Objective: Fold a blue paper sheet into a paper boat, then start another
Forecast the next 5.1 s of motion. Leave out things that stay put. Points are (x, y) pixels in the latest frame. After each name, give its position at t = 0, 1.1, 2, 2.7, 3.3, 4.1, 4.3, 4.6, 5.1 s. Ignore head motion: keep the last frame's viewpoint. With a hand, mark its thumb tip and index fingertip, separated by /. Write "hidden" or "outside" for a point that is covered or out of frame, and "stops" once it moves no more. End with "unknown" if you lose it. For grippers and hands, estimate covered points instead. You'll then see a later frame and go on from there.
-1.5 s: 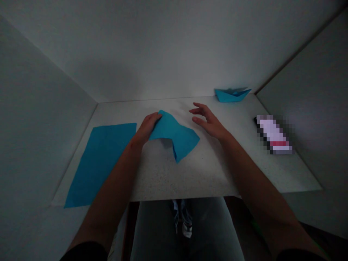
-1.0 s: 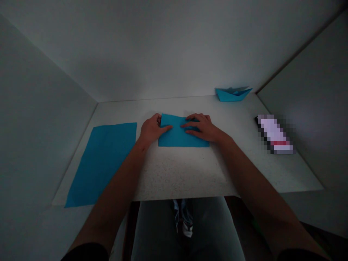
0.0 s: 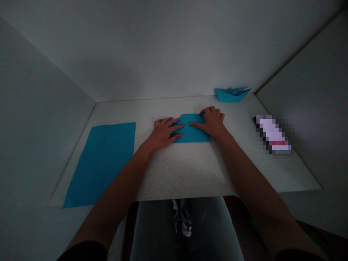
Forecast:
folded blue paper sheet: (186, 129) (184, 129) (185, 129) (185, 128) (185, 127) (184, 122) (177, 124) (178, 122) (186, 130)
left hand: (180, 134)/(183, 126) (182, 142)/(183, 128) (174, 130)/(177, 122) (183, 137)/(186, 131) (182, 134)/(184, 127) (184, 131)/(181, 116) (173, 119)/(181, 115) (176, 117)/(177, 118) (174, 126)/(172, 120)
right hand: (189, 122)/(199, 114) (187, 130)/(184, 125) (191, 127)/(192, 120) (191, 125)/(198, 122) (197, 117)/(200, 119) (194, 120)/(189, 110) (195, 125)/(182, 116) (191, 131)/(184, 116) (199, 113)/(200, 111)

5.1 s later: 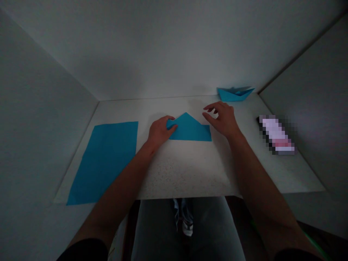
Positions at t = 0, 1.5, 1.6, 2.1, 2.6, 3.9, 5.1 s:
folded blue paper sheet: (188, 129) (190, 123) (190, 123) (190, 122) (190, 121) (188, 117) (195, 126)
left hand: (176, 125)/(174, 119) (174, 127)/(179, 124) (174, 128)/(181, 125) (175, 127)/(182, 123) (178, 132)/(180, 121) (172, 124)/(169, 117) (174, 125)/(176, 125)
right hand: (202, 113)/(202, 110) (200, 117)/(210, 115) (200, 116)/(210, 115) (201, 117)/(208, 116) (208, 120)/(205, 120) (207, 118)/(209, 117) (211, 120)/(205, 119)

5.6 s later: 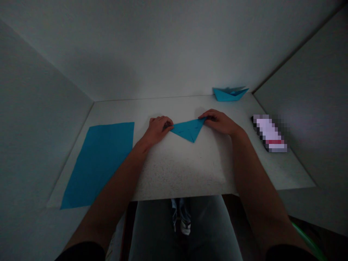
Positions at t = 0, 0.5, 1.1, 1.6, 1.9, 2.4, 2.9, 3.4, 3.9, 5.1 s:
folded blue paper sheet: (190, 129) (189, 128) (181, 130) (182, 132) (175, 120) (181, 116) (179, 116) (180, 120) (182, 118) (178, 123)
left hand: (171, 127)/(172, 125) (171, 124)/(171, 125) (172, 116)/(171, 115) (180, 126)/(184, 119) (171, 115)/(170, 110) (172, 119)/(171, 115) (169, 114)/(171, 116) (174, 121)/(171, 116) (178, 128)/(176, 124) (168, 123)/(176, 118)
right hand: (204, 122)/(199, 120) (203, 119)/(202, 117) (195, 121)/(197, 122) (182, 120)/(189, 115) (181, 125)/(184, 113) (190, 114)/(190, 108) (191, 115)/(189, 117) (188, 118)/(189, 115) (183, 122)/(186, 101) (185, 125)/(180, 116)

